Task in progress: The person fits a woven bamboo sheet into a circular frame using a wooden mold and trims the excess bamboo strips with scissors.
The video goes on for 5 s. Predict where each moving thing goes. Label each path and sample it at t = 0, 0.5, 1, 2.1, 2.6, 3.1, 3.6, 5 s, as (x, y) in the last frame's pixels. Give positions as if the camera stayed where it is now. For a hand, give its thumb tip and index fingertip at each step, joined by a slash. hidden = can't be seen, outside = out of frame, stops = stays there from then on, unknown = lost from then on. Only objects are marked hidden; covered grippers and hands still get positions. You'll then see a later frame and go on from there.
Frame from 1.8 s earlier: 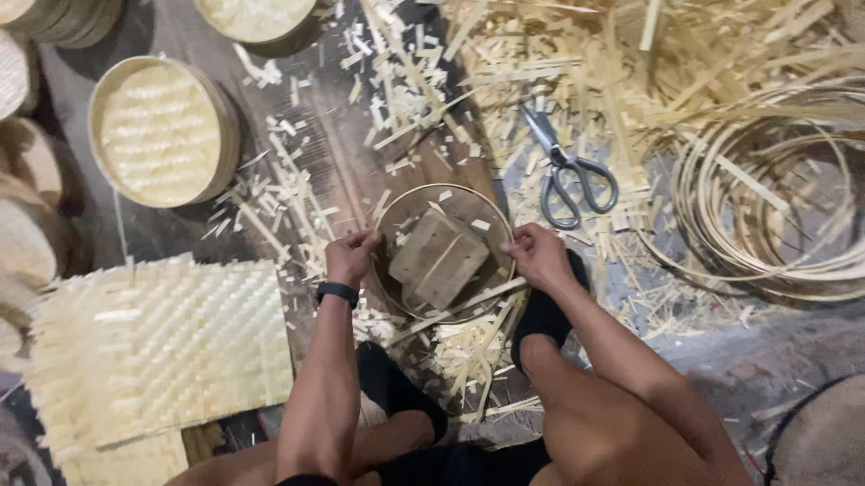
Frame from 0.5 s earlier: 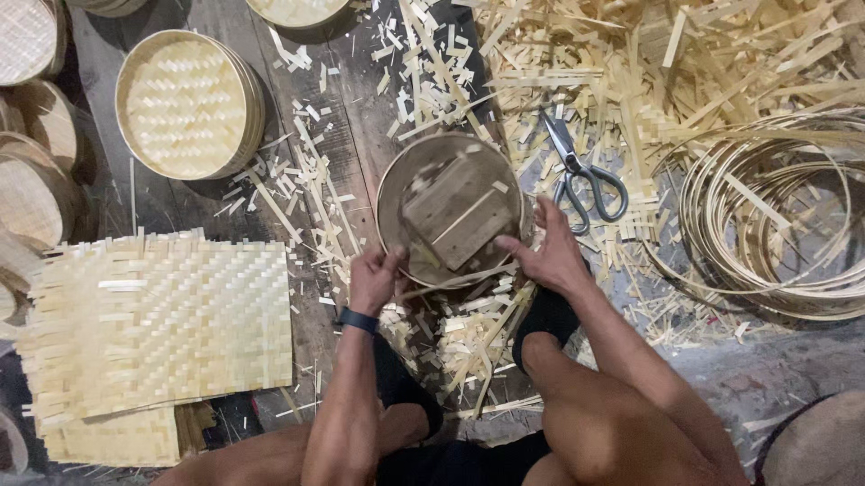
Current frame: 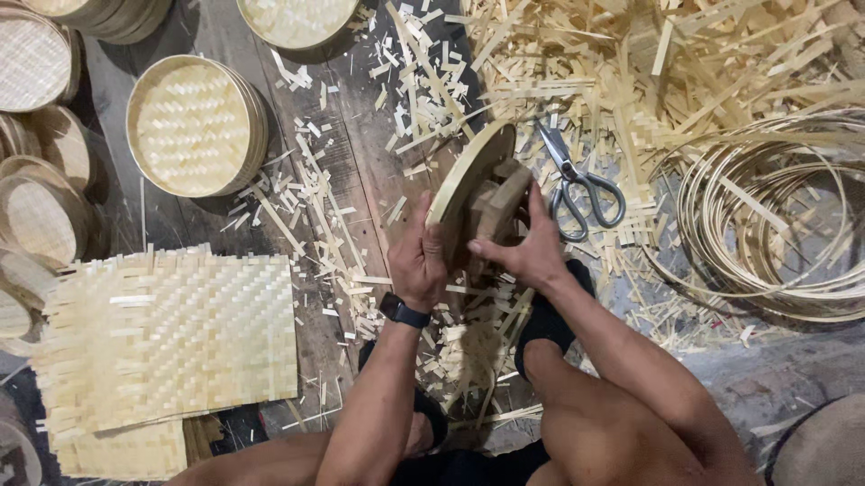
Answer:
round wooden mold: (492, 203) (504, 228) (471, 211) (471, 211) (471, 211) (471, 211) (471, 211) hidden
round woven bamboo tray: (462, 182) (364, 203) (416, 217) (250, 108) (152, 112) (184, 121) stops
woven bamboo sheet: (173, 337) (173, 337) (173, 337) (173, 337) (173, 337) (173, 337) (173, 322) (449, 210)
left hand: (434, 232)/(422, 198) (271, 195)/(292, 208) (330, 194)/(320, 186) (298, 195)/(302, 179) (234, 181)/(233, 158) (292, 258)/(210, 231) (271, 305)/(204, 340) (402, 237)/(390, 230)
right hand: (474, 252)/(531, 175) (546, 249)/(514, 235) (526, 264)/(524, 257) (529, 261)/(530, 255) (523, 257)/(525, 255) (527, 259)/(531, 255) (534, 256)/(538, 253) (532, 212)/(536, 209)

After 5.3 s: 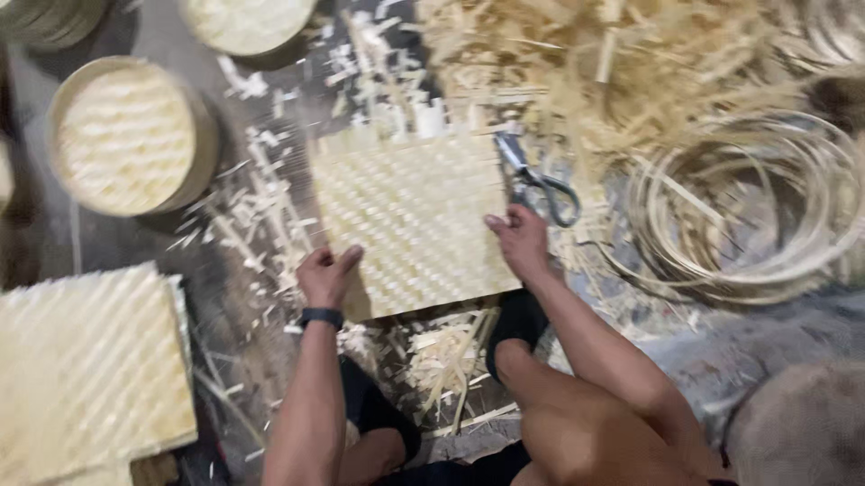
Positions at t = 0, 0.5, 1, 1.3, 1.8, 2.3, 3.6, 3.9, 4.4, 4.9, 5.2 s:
woven bamboo sheet: (416, 220) (449, 248) stops
thin bamboo hoop: hidden hidden outside (569, 283) (561, 359) (557, 359) (490, 213) (475, 208) (463, 209) (426, 161) (418, 172)
left hand: (357, 250)/(344, 258) (351, 259)/(302, 253) (478, 273)/(449, 240) (432, 239)/(438, 193) (421, 247)/(446, 233) (418, 218)/(455, 247) (323, 154)/(341, 185) (311, 163)/(332, 196) (298, 159)/(313, 203) (292, 177)/(316, 212) (288, 178)/(304, 207)
right hand: (486, 218)/(494, 214) (673, 296)/(671, 286) (828, 207)/(830, 200) (713, 211)/(715, 175) (502, 266)/(523, 239) (529, 236)/(633, 201) (681, 99)/(626, 156) (666, 108)/(624, 180) (636, 131)/(630, 205) (609, 161)/(583, 227) (578, 182)/(565, 245)

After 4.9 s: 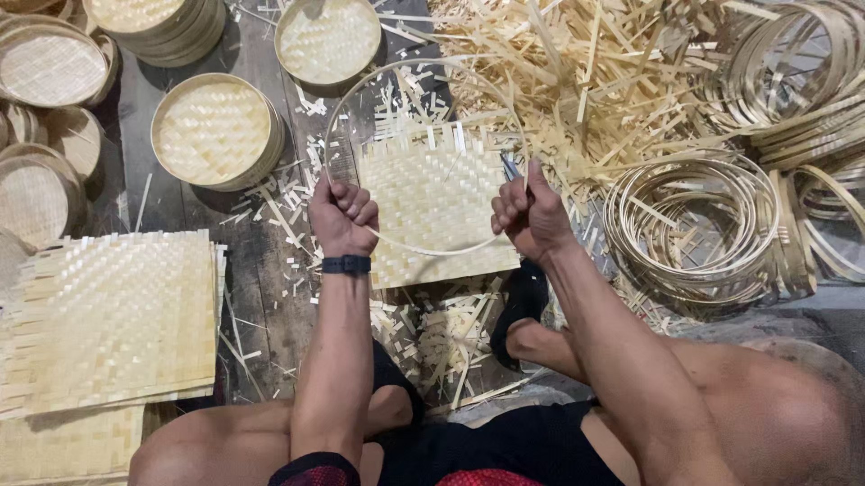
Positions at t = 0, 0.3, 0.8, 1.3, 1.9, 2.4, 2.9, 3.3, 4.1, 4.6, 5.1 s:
woven bamboo sheet: (437, 209) (437, 209) (437, 209) (437, 209) (437, 209) (437, 209) (437, 209) (423, 168) (432, 185) (426, 203) (426, 213)
thin bamboo hoop: (424, 157) (416, 170) (421, 207) (423, 223) (422, 225) (424, 232) (419, 236) (440, 243) (440, 243) (431, 249) (428, 252)
left hand: (321, 170)/(336, 195) (313, 178)/(323, 197) (349, 213)/(348, 212) (361, 234)/(356, 229) (360, 234)/(356, 229) (362, 242)/(356, 240) (357, 246)/(348, 237) (413, 184)/(413, 178) (416, 183)/(413, 177) (415, 186)/(413, 189) (413, 185)/(409, 200)
right hand: (542, 157)/(529, 205) (525, 174)/(518, 222) (483, 195)/(485, 184) (479, 204)/(481, 197) (480, 207)/(481, 201) (481, 213)/(485, 207) (463, 214)/(465, 195) (414, 310)/(408, 259) (405, 304)/(409, 265) (425, 209)/(427, 190) (451, 180)/(456, 186)

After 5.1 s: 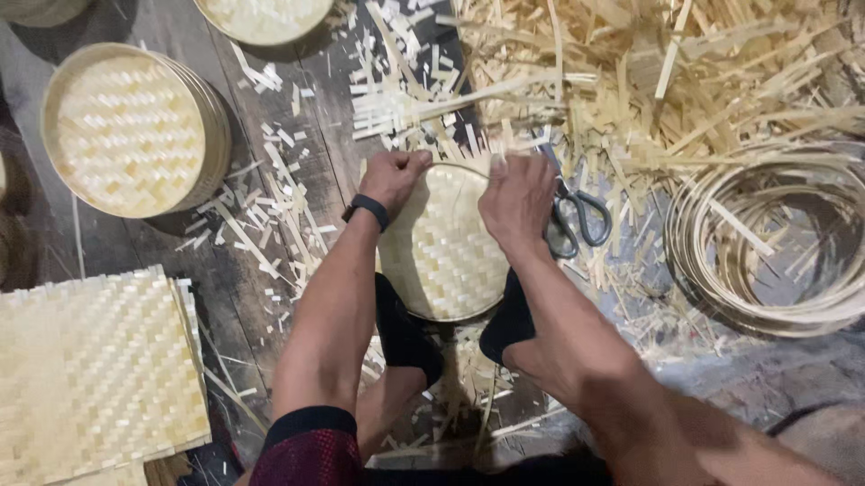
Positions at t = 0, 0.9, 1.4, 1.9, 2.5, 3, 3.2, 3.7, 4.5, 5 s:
round wooden mold: hidden hidden hidden hidden hidden (446, 235) (431, 244) (445, 244) (454, 250) (462, 256)
woven bamboo sheet: (446, 239) (445, 249) (445, 254) (446, 232) (445, 238) (447, 241) (432, 248) (448, 254) (453, 254) (464, 257)
thin bamboo hoop: (449, 242) (452, 242) (453, 239) (446, 232) (445, 238) (446, 238) (432, 248) (447, 249) (453, 254) (463, 259)
metal scissors: (570, 205) (570, 205) (570, 205) (570, 205) (570, 205) (570, 205) (570, 205) (564, 198) (558, 233) (537, 223)
left hand: (427, 152)/(422, 167) (372, 206)/(364, 203) (361, 192)/(372, 202) (356, 245)/(354, 245) (359, 225)/(370, 230) (313, 233)/(347, 215) (353, 230)/(329, 227) (479, 289)/(446, 206) (490, 271)/(426, 210) (490, 285)/(443, 211)
right hand: (484, 158)/(491, 157) (377, 187)/(415, 180) (384, 178)/(406, 156) (752, 298)/(778, 270) (509, 239)/(531, 225) (580, 187)/(538, 203) (542, 213)/(515, 218) (561, 238)/(583, 210) (551, 245)/(576, 217) (533, 237)/(566, 220)

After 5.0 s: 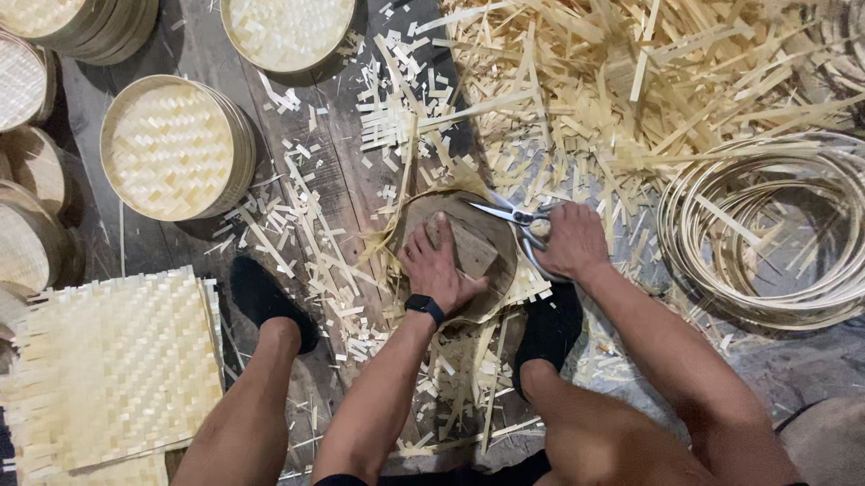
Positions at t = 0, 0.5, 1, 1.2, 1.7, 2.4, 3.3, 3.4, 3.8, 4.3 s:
round wooden mold: (457, 254) (460, 255) (459, 261) (454, 259) (451, 265) (448, 272) (446, 266) stops
woven bamboo sheet: (457, 254) (457, 256) (453, 264) (447, 258) (445, 264) stops
thin bamboo hoop: (456, 255) (456, 256) (452, 264) (448, 261) (446, 265) stops
metal scissors: (522, 220) (514, 211) (515, 217) (538, 223) (527, 221) (507, 218) (502, 220) (517, 221) stops
left hand: (485, 283)/(437, 212) (476, 296)/(450, 216) (462, 312)/(466, 227) (486, 271)/(415, 223) (473, 295)/(435, 226) (457, 313)/(453, 232) (470, 300)/(461, 231) (463, 307)/(466, 238) (464, 315)/(467, 243) (479, 292)/(443, 225)
right hand: (530, 240)/(563, 224) (528, 231)/(555, 214) (527, 228)/(554, 221) (547, 237)/(571, 220) (545, 239)/(567, 218) (527, 232)/(546, 224) (520, 232)/(544, 219) (544, 239)/(558, 218) (526, 234)/(543, 220) (555, 243)/(562, 238)

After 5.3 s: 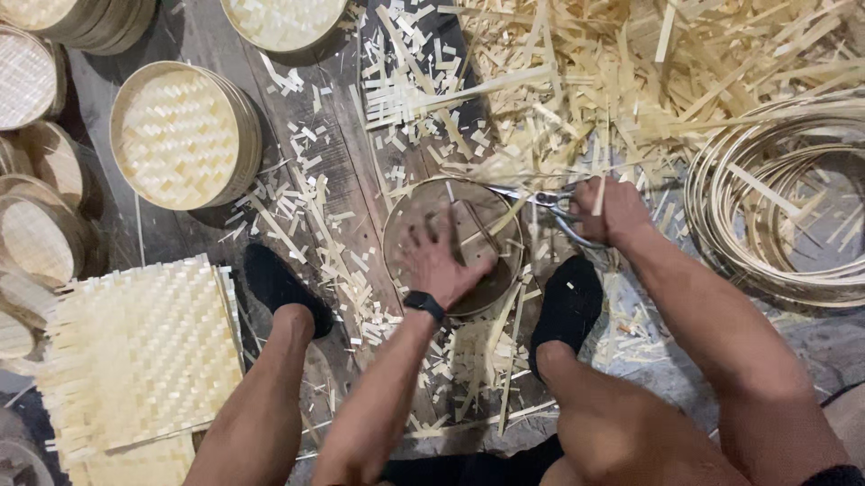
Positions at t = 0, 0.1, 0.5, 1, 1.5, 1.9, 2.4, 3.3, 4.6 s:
round wooden mold: (456, 246) (453, 243) (457, 245) (459, 249) (470, 258) (470, 258) (463, 258) (457, 214) (522, 217)
thin bamboo hoop: (453, 246) (451, 245) (454, 245) (457, 248) (468, 255) (470, 257) (463, 255) (459, 214) (359, 216)
metal scissors: (543, 201) (538, 199) (544, 194) (567, 178) (605, 158) stops
left hand: (496, 263)/(452, 199) (501, 249)/(442, 202) (498, 270)/(469, 205) (493, 290)/(481, 218) (468, 183)/(459, 181) (479, 182)/(469, 178) (400, 243)/(399, 244) (423, 266)/(429, 266) (259, 206)/(289, 230)
right hand: (573, 208)/(588, 199) (562, 192)/(574, 197) (564, 209)/(579, 197) (581, 193)/(598, 198) (526, 222)/(532, 214) (524, 223)/(532, 225) (523, 248)/(528, 243) (515, 242)/(516, 253) (570, 234)/(529, 212)

